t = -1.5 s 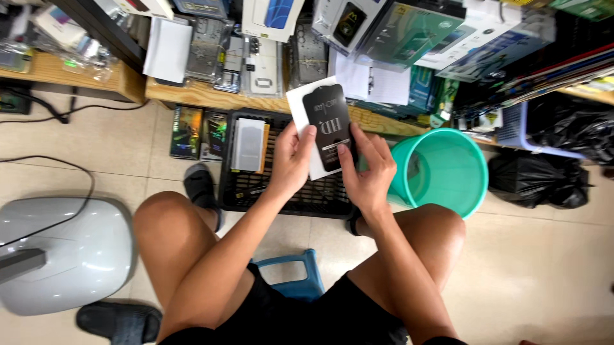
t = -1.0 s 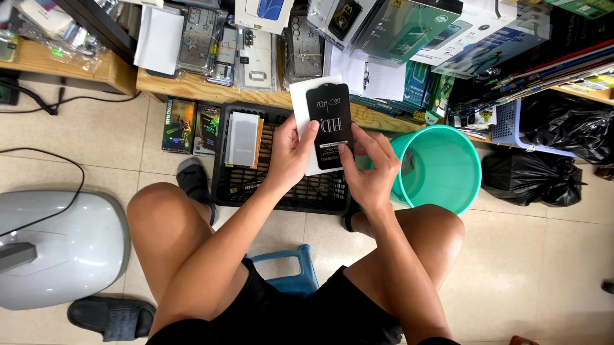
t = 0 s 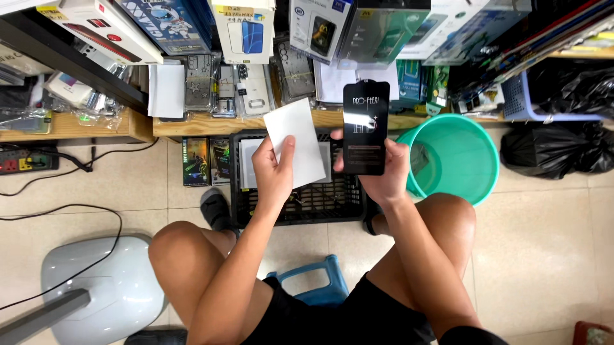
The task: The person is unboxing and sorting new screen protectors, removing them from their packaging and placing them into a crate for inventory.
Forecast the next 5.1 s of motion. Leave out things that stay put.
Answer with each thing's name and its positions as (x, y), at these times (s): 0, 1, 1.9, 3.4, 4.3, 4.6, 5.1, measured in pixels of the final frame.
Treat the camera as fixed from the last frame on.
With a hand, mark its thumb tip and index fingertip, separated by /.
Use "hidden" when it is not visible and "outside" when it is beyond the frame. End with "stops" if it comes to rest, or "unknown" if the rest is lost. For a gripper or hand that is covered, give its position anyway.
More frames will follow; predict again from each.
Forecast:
black glass screen protector: (366, 128) (324, 169) (388, 130) (367, 139) hidden hidden hidden
white paper sleeve: (297, 144) (313, 128) (317, 155) (338, 185) (318, 152) (316, 146) (306, 146)
left hand: (293, 137)/(300, 145) (326, 140)/(315, 144) (316, 150)/(318, 164) (342, 166)/(336, 180) (291, 128)/(301, 130) (291, 129)/(297, 132) (285, 139)/(287, 132)
right hand: (393, 142)/(354, 125) (345, 151)/(317, 160) (416, 124)/(371, 117) (415, 125)/(388, 108) (336, 156)/(341, 162) (340, 146)/(341, 149) (317, 150)/(327, 129)

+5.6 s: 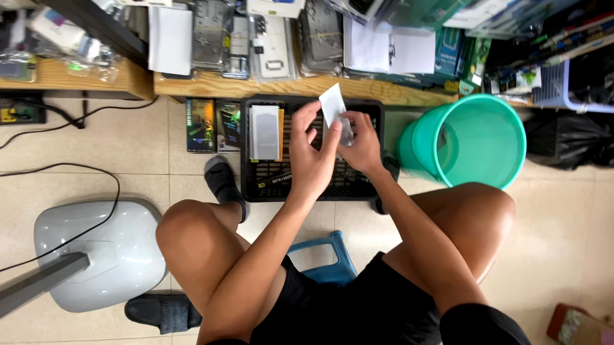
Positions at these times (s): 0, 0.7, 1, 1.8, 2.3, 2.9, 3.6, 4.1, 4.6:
white paper sleeve: (336, 115) (334, 135) stops
white paper sleeve: (265, 132) (265, 132) (265, 132) (259, 131) (261, 131) (305, 114) (354, 128) (356, 129) (368, 160)
black glass screen protector: hidden hidden hidden hidden hidden hidden hidden (332, 77) (375, 105)
left hand: (339, 123)/(317, 104) (409, 210)/(404, 192) (407, 202)/(403, 185) (405, 197)/(404, 177) (402, 201)/(401, 180) (374, 151)/(358, 127) (344, 97)/(344, 104) (356, 107)/(355, 114) (384, 145)/(372, 145)
right hand: (332, 138)/(344, 117) (324, 146)/(342, 135) (323, 145)/(342, 135) (268, 147)/(276, 146) (271, 142)/(276, 144) (330, 117)/(326, 109) (352, 174)/(359, 134) (353, 164)/(362, 147) (415, 110)/(397, 113)

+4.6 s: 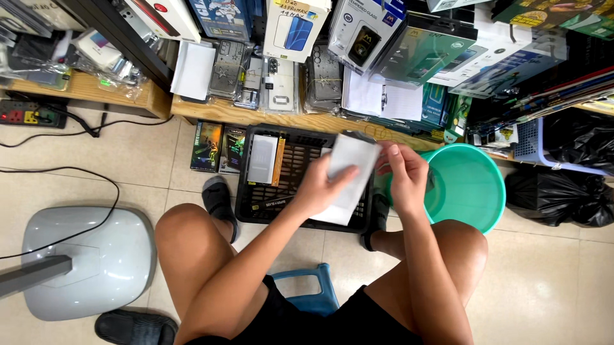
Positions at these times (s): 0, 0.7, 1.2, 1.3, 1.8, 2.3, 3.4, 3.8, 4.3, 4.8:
white paper sleeve: (345, 180) (354, 209) (356, 210) (358, 212) (337, 169) (329, 148) (327, 156) (320, 159) (333, 164) (329, 158)
black glass screen protector: (359, 137) (386, 168) (400, 160) (401, 162) (410, 158) (358, 168) (343, 145) (340, 148) (354, 167) (354, 158)
left hand: (364, 172)/(354, 173) (376, 201)/(369, 203) (377, 202)/(373, 203) (380, 205)/(376, 205) (338, 162)/(338, 156) (341, 151)/(339, 160) (338, 140)/(347, 131) (336, 140)/(343, 139) (350, 158)/(355, 144) (340, 155)/(339, 144)
right hand: (395, 147)/(379, 148) (380, 150)/(385, 159) (421, 172)/(399, 129) (414, 180)/(399, 130) (447, 142)/(398, 127) (382, 151)/(346, 154) (352, 165)/(367, 142) (355, 166)/(363, 147) (365, 158)/(374, 137) (339, 172)/(365, 141)

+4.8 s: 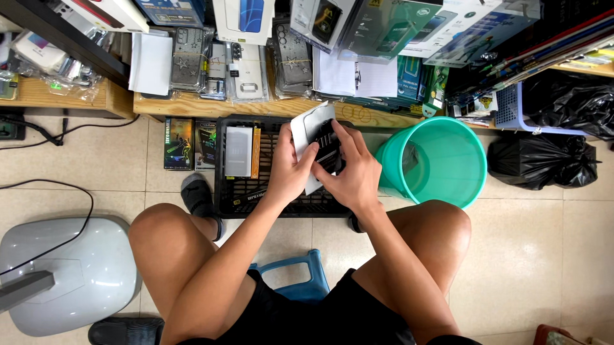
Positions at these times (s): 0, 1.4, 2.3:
white paper sleeve: (302, 144) (329, 181) (333, 185)
black glass screen protector: (325, 142) (388, 120) (374, 128)
left hand: (311, 140)/(309, 129) (338, 172)/(314, 189) (340, 179)/(321, 192)
right hand: (311, 159)/(334, 123) (425, 119)/(367, 108) (408, 125)/(346, 116)

